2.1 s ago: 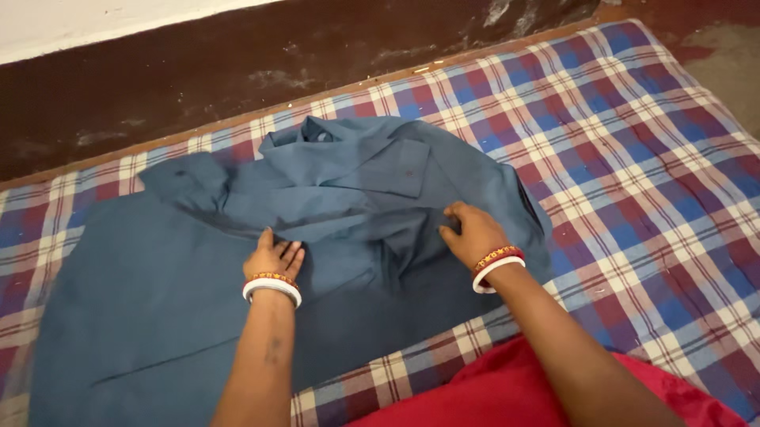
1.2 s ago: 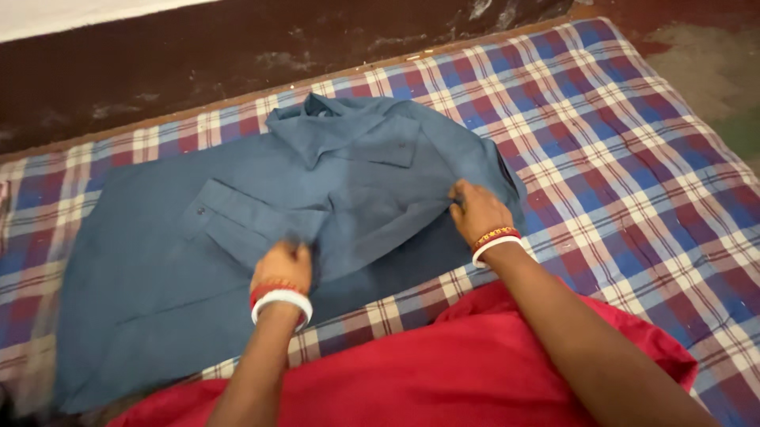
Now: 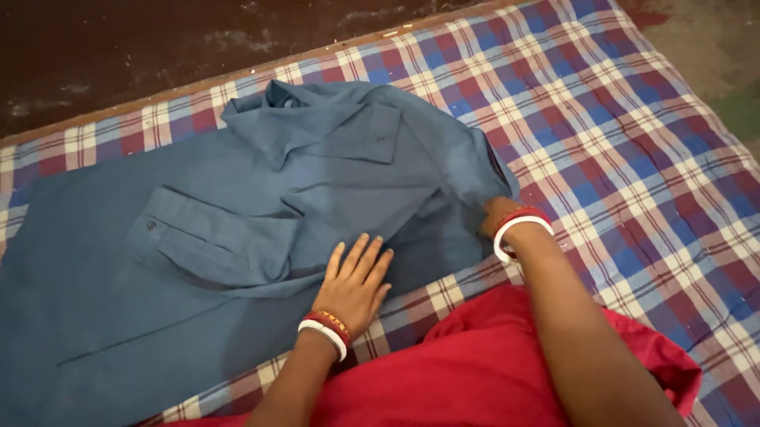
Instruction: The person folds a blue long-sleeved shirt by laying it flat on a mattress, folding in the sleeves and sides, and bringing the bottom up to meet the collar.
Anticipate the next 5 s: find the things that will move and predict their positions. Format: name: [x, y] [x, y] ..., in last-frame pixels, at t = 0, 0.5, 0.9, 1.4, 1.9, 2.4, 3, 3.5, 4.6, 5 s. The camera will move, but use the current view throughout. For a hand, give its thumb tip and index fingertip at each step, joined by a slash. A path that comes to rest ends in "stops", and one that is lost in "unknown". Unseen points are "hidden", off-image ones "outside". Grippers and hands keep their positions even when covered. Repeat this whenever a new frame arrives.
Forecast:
blue long-sleeved shirt: [271, 243] [270, 238] [262, 238] [263, 237] [263, 235] [233, 244] [231, 249] [236, 242] [207, 251] [222, 243]
left hand: [388, 283]/[388, 249] [373, 261]/[371, 236] [321, 256]/[314, 247] [179, 255]/[110, 247] [127, 232]/[95, 225] [82, 363]/[61, 347] [38, 365]/[28, 343] [85, 361]/[37, 328] [111, 334]/[84, 303] [119, 335]/[88, 304]
right hand: [478, 224]/[489, 200] [429, 240]/[422, 229] [441, 203]/[441, 191] [396, 227]/[391, 191] [398, 230]/[391, 196] [336, 295]/[318, 267] [310, 311]/[306, 284] [335, 271]/[339, 237] [114, 359]/[105, 311] [236, 262]/[237, 220]

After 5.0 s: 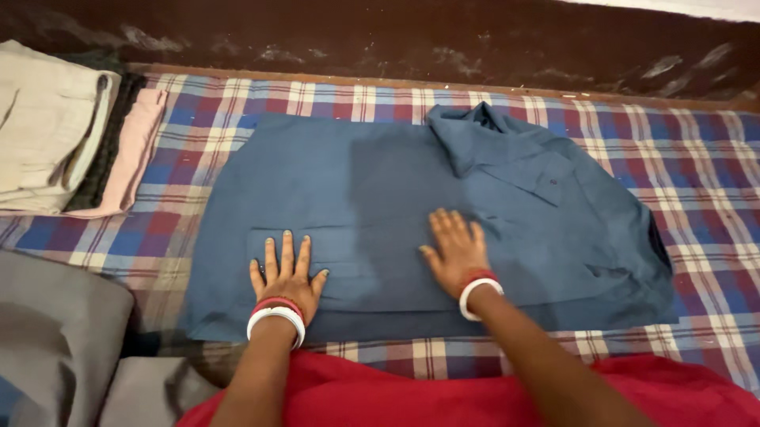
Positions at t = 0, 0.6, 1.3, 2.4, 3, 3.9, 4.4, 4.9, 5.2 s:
blue long-sleeved shirt: [422, 228] [434, 228] [441, 227] [434, 236] [440, 236] [445, 228] [437, 237] [434, 247] [436, 246]
left hand: [324, 271]/[305, 238] [431, 258]/[417, 223] [328, 259]/[311, 230] [454, 256]/[443, 223] [471, 227]/[458, 203] [481, 194]/[470, 190] [532, 287]/[523, 249] [549, 319]/[543, 272] [558, 325]/[550, 274]
right hand: [424, 248]/[434, 213] [458, 246]/[468, 213] [460, 243]/[464, 214] [467, 247]/[474, 217] [570, 278]/[569, 264] [585, 273]/[586, 271] [623, 295]/[594, 281] [620, 292]/[611, 280] [640, 276]/[635, 275]

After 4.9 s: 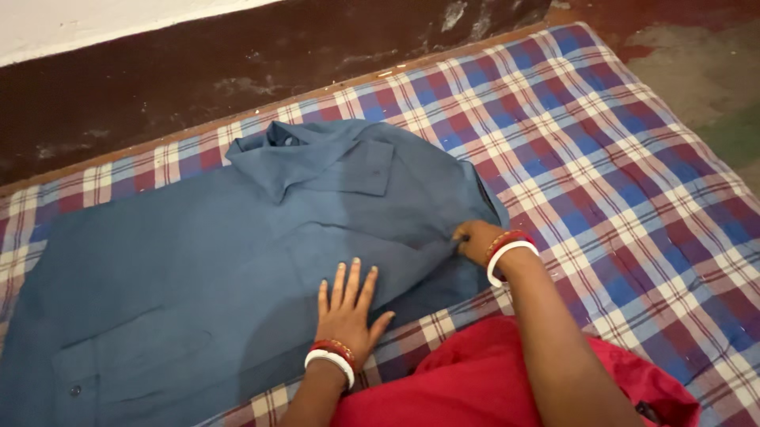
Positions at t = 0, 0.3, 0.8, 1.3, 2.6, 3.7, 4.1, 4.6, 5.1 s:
blue long-sleeved shirt: [261, 282] [260, 282] [262, 281] [262, 272] [272, 271] [263, 271] [266, 264] stops
left hand: [389, 312]/[371, 267] [400, 313]/[381, 265] [400, 276]/[379, 239] [327, 225]/[323, 216] [339, 300]/[320, 265] [305, 289]/[282, 255] [268, 258]/[250, 229] [269, 251]/[250, 215] [244, 213]/[223, 183]
right hand: [462, 252]/[456, 242] [469, 232]/[469, 231] [449, 229]/[449, 218] [412, 252]/[424, 249] [354, 283]/[350, 241] [330, 296]/[325, 255] [369, 225]/[373, 200] [354, 136]/[358, 132] [383, 99]/[392, 70]

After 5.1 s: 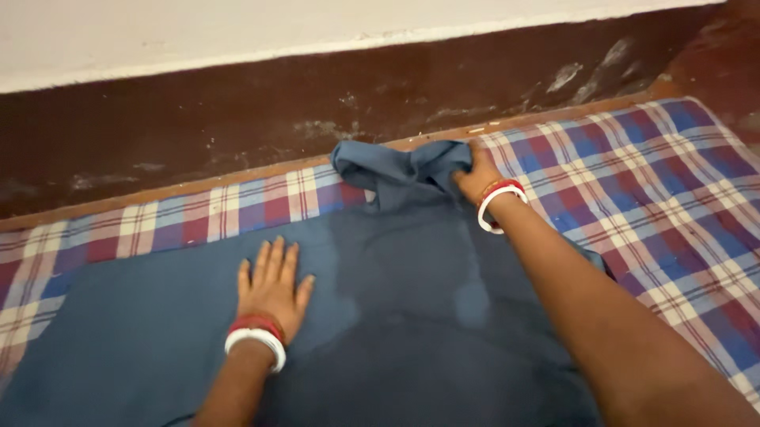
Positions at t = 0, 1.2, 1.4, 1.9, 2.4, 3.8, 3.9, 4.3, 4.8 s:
blue long-sleeved shirt: [327, 332] [334, 330] [336, 331] [340, 335] [331, 337] [340, 361] [344, 364] [337, 366] [347, 360]
left hand: [312, 281]/[293, 246] [350, 235]/[344, 205] [347, 236]/[340, 206] [349, 238]/[338, 208] [309, 237]/[301, 215] [239, 331]/[249, 320] [260, 334]/[264, 315] [385, 280]/[372, 267] [389, 297]/[382, 284]
right hand: [461, 169]/[472, 140] [400, 221]/[396, 193] [366, 257]/[354, 222] [460, 186]/[463, 155] [461, 192]/[465, 173] [510, 262]/[502, 248] [500, 262]/[490, 245] [458, 249]/[457, 240] [456, 242]/[448, 238]

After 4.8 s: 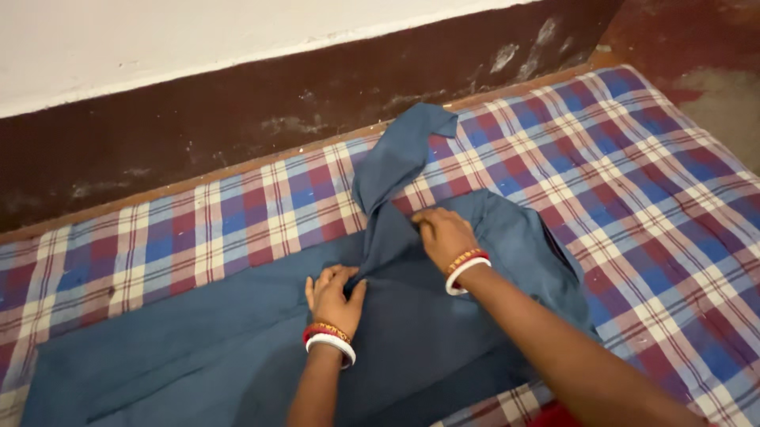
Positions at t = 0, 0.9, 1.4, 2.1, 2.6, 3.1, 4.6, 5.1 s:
blue long-sleeved shirt: [327, 342] [322, 341] [319, 361] [328, 352] [335, 348] [325, 358] [328, 361] [321, 358]
left hand: [364, 280]/[357, 268] [366, 280]/[362, 272] [356, 254]/[348, 242] [377, 277]/[343, 237] [288, 299]/[262, 269] [155, 341]/[111, 326] [76, 359]/[26, 344] [291, 301]/[266, 274]
right hand: [424, 222]/[416, 219] [468, 219]/[474, 204] [487, 187]/[484, 183] [440, 225]/[455, 197] [304, 279]/[314, 247] [308, 283]/[315, 251] stops

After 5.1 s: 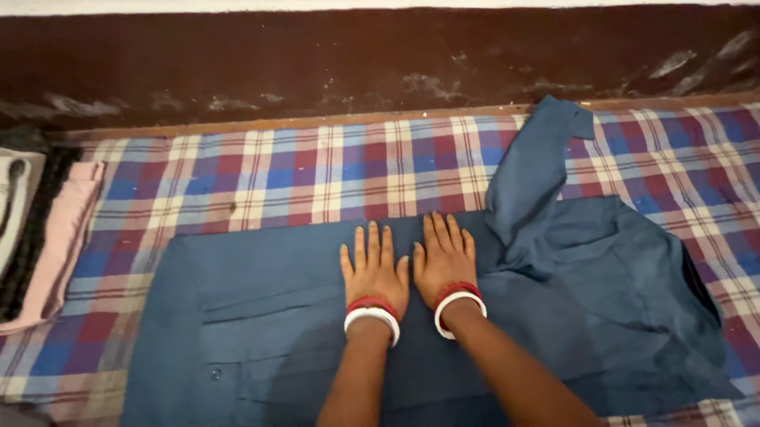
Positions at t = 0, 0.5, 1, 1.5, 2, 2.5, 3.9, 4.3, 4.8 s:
blue long-sleeved shirt: [422, 318] [417, 326] [412, 326] [403, 322] [398, 306] [444, 294] [445, 330] [459, 327] [440, 309]
left hand: [405, 257]/[384, 225] [405, 262]/[384, 229] [405, 263]/[386, 229] [403, 264]/[386, 230] [404, 262]/[386, 228] [402, 258]/[386, 225] [546, 385]/[547, 376] [554, 388]/[559, 387] [491, 283]/[495, 291]
right hand: [418, 246]/[429, 216] [454, 236]/[477, 206] [569, 243]/[579, 216] [586, 228]/[603, 198] [588, 174]/[588, 177] [598, 147]/[601, 143] [606, 326]/[591, 295] [607, 309]/[598, 302] [607, 309]/[580, 283]

